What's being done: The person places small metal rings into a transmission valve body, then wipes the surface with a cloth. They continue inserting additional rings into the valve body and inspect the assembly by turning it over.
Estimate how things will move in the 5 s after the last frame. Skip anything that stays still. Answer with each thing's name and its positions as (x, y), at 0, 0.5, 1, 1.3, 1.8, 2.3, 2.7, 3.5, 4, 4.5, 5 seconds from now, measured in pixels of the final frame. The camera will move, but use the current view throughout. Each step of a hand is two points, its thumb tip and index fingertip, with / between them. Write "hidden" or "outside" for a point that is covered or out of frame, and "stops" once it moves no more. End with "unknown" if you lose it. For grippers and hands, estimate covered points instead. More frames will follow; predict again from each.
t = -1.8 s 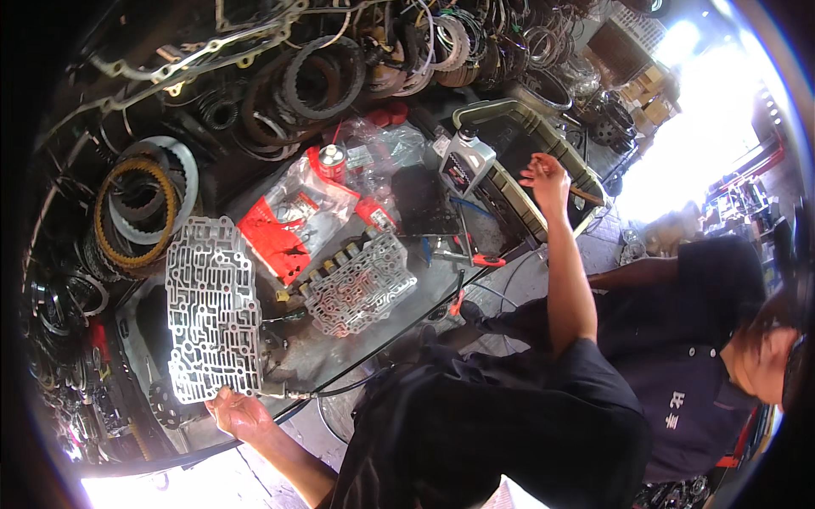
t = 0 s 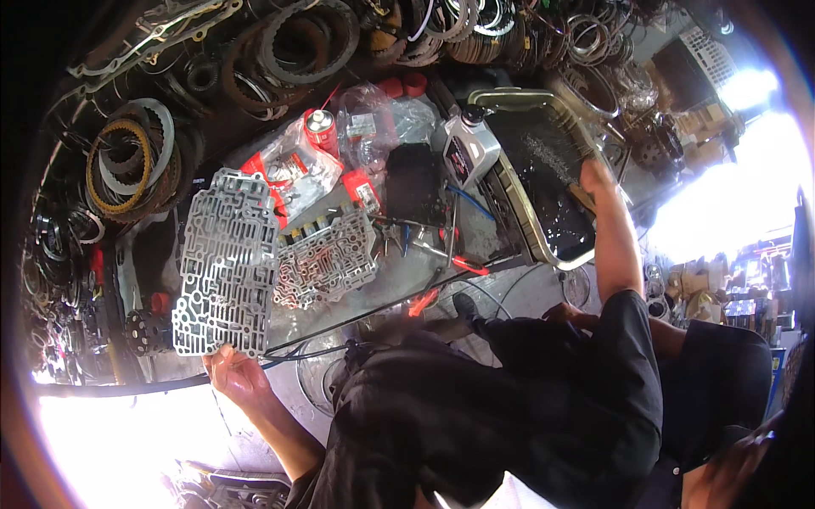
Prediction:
flat channeled aluminum valve body plate: (228, 265) (237, 254) (266, 250) (284, 253) (313, 243) (326, 254) (320, 257) (323, 263) (328, 269) stops
small dark abrasive stone: hidden hidden hidden hidden hidden (323, 260) (312, 265) (319, 269) (317, 275) (314, 279) (308, 282)
left hand: (227, 353)/(211, 349) (239, 342)/(209, 311) (258, 332)/(231, 301) (270, 324)/(247, 297) (298, 311)/(271, 276) (317, 315)/(292, 275) (322, 314)/(294, 277) (327, 324)/(299, 285) (330, 327)/(303, 288) (330, 331)/(303, 290) (327, 334)/(300, 290)
right hand: (590, 152)/(587, 149) (623, 136)/(618, 130) (635, 146)/(632, 135) (629, 164)/(624, 165) (527, 180)/(518, 164) (325, 265)/(316, 251) (313, 270)/(312, 256) (323, 280)/(322, 267) (324, 280)/(319, 266) (321, 287)/(314, 271) (320, 288)/(315, 275)

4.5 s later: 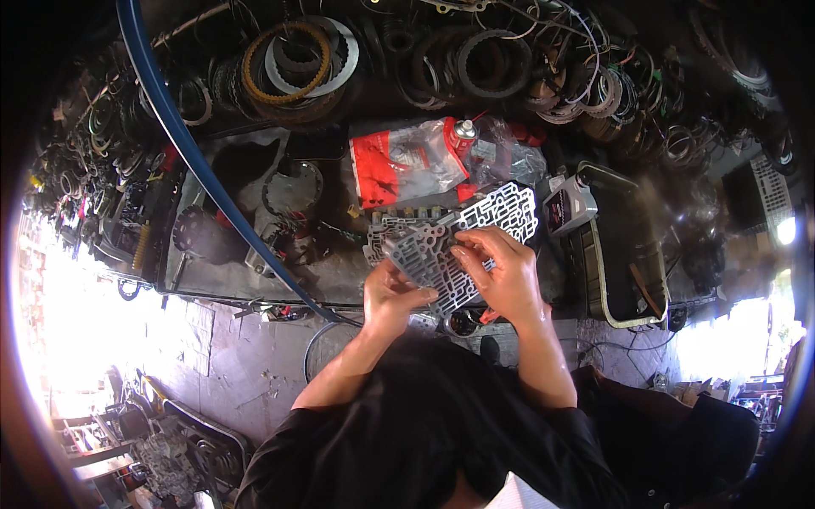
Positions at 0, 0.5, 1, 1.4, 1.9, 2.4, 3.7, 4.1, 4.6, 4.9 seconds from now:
flat channeled aluminum valve body plate: (456, 244) (453, 243) (449, 238) (443, 239) (439, 237) (439, 255) (431, 237) (462, 215) (521, 165) (513, 176)
small dark abrasive stone: (457, 242) (454, 242) (450, 238) (447, 231) (440, 231) hidden hidden hidden hidden hidden
left hand: (433, 297)/(423, 253) (433, 297)/(421, 251) (427, 291)/(413, 254) (420, 291)/(410, 255) (419, 288)/(406, 249) (413, 288)/(409, 258) (375, 274)/(383, 236) (440, 252)/(432, 229) (364, 260)/(357, 247) (385, 265)/(380, 252)
right hand: (459, 251)/(462, 235) (460, 251)/(464, 238) (452, 244)/(458, 236) (444, 243)/(457, 242) (439, 240)/(451, 238) (447, 248)/(444, 235) (484, 245)/(480, 231) (501, 215)/(499, 207) (545, 159)/(541, 160) (535, 168)/(533, 170)

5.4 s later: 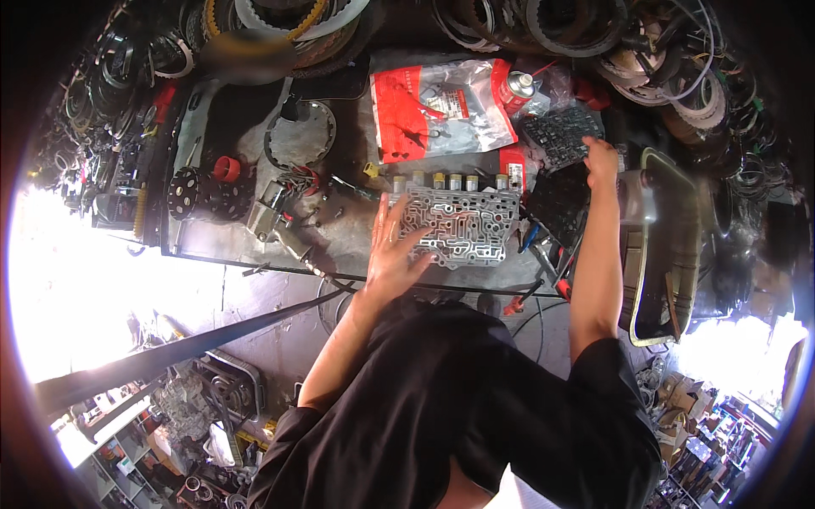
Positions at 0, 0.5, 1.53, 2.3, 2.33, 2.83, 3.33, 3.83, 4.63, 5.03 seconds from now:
small dark abrasive stone: hidden hidden hidden hidden hidden (448, 249) (448, 247) (472, 243) hidden hidden
left hand: (430, 256)/(430, 233) (433, 261)/(441, 220) stops
right hand: (582, 138)/(589, 135) (452, 252)/(450, 242) (447, 251)/(450, 245) (451, 256)/(452, 252) (452, 256)/(453, 254) (453, 255)/(455, 249) (452, 251)/(453, 244) (471, 248)/(475, 234) (467, 254)/(485, 260) (483, 257)/(486, 274)

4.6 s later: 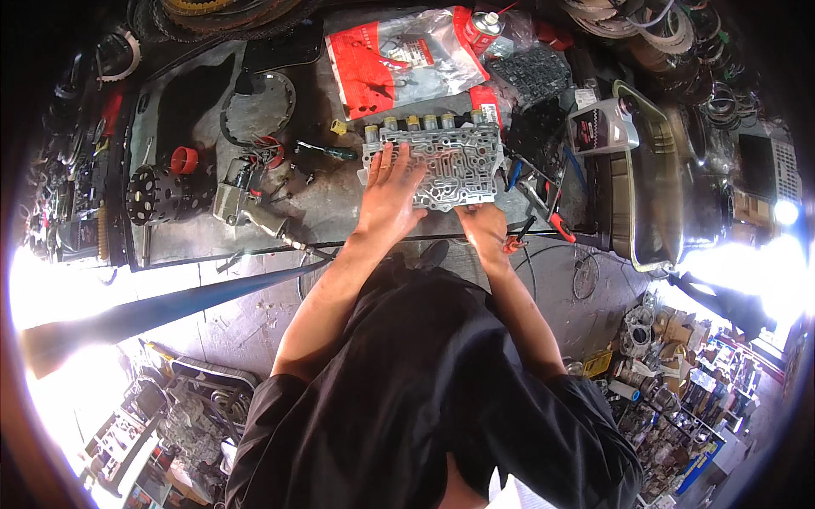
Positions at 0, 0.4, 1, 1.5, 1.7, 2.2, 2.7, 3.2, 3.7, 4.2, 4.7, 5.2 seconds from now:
small blue-handled screwdriver: hidden hidden (450, 242) (470, 202) (465, 195) (458, 191) (456, 191) stops
left hand: (421, 213)/(425, 165) (421, 213)/(424, 166) (447, 181)/(451, 148) (417, 205)/(421, 181) (420, 214)/(421, 190) stops
right hand: (451, 203)/(469, 207) (468, 203)/(473, 222) (462, 255)/(463, 262) (476, 210)/(481, 198) (469, 202)/(473, 188) (462, 198)/(465, 184) (461, 199)/(464, 185) (457, 201)/(460, 185) (451, 200)/(454, 185) stops

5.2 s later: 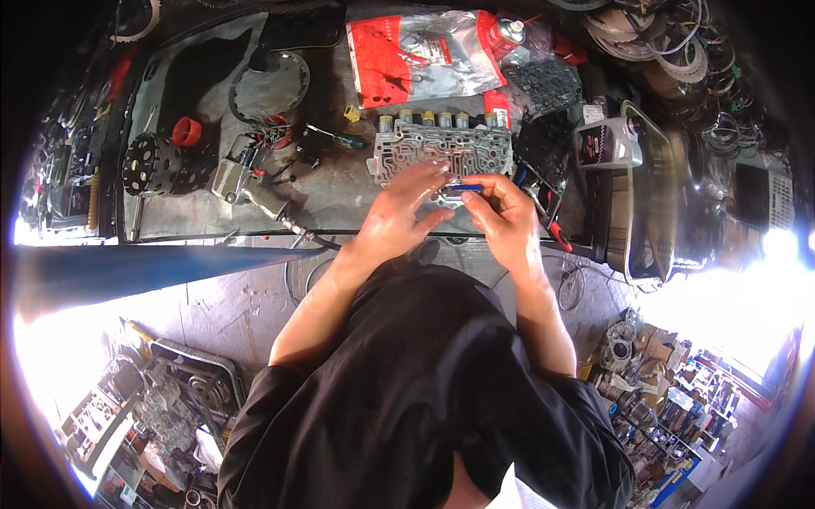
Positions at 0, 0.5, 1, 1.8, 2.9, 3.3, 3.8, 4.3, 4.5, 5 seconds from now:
small dark abrasive stone: hidden (462, 191) hidden hidden hidden hidden hidden (452, 191) (433, 199) (434, 209)
small blue-handled screwdriver: (461, 188) (412, 169) (469, 173) (474, 178) (519, 177) (514, 191) (509, 204) hidden hidden hidden
left hand: (443, 211)/(447, 182) (411, 183)/(417, 173) (455, 201)/(459, 178) (426, 209)/(434, 185) (331, 160)/(329, 151) (382, 196)/(373, 189) (358, 192)/(358, 185) (396, 187)/(397, 172) (420, 202)/(425, 188) (425, 205)/(425, 199)
right hand: (464, 198)/(463, 184) (467, 200)/(462, 184) (464, 179)/(464, 172) (467, 182)/(472, 172) (517, 176)/(514, 171) (558, 194)/(556, 190) (537, 199)/(535, 187) (457, 195)/(449, 185) (444, 201)/(437, 191) (441, 213)/(439, 198)

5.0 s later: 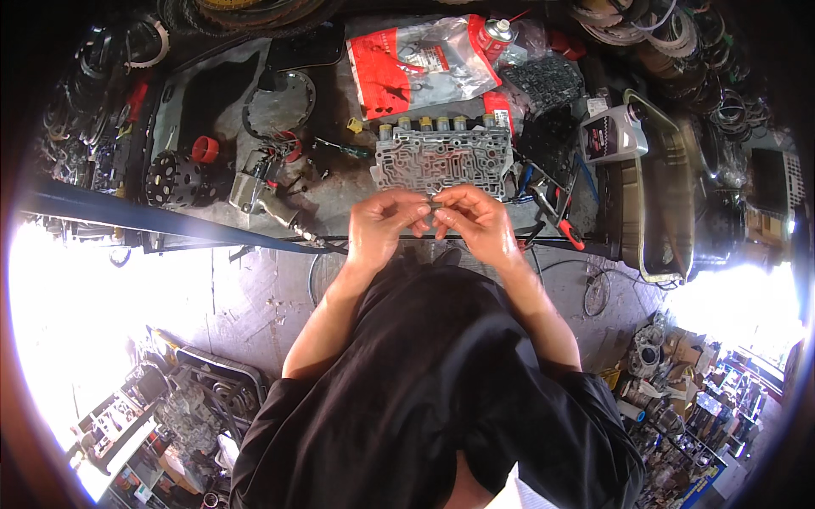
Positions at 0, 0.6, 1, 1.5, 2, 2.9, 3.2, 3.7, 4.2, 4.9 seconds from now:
small dark abrasive stone: (432, 210) (441, 208) (462, 192) (451, 191) (451, 193) (452, 193) (451, 191) (446, 194) (450, 193) (452, 190)
left hand: (422, 207)/(423, 201) (430, 204)/(433, 199) (404, 188)/(400, 171) (406, 186)/(397, 165) (410, 184)/(398, 164) (426, 204)/(398, 159) stops
right hand: (439, 214)/(436, 199) (443, 218)/(440, 196) (466, 195)/(462, 181) (455, 198)/(449, 186) (453, 199)/(449, 186) (455, 196)/(452, 186) (453, 197)/(451, 187) (453, 195)/(452, 188) (456, 192)/(452, 185) (457, 194)/(452, 181)

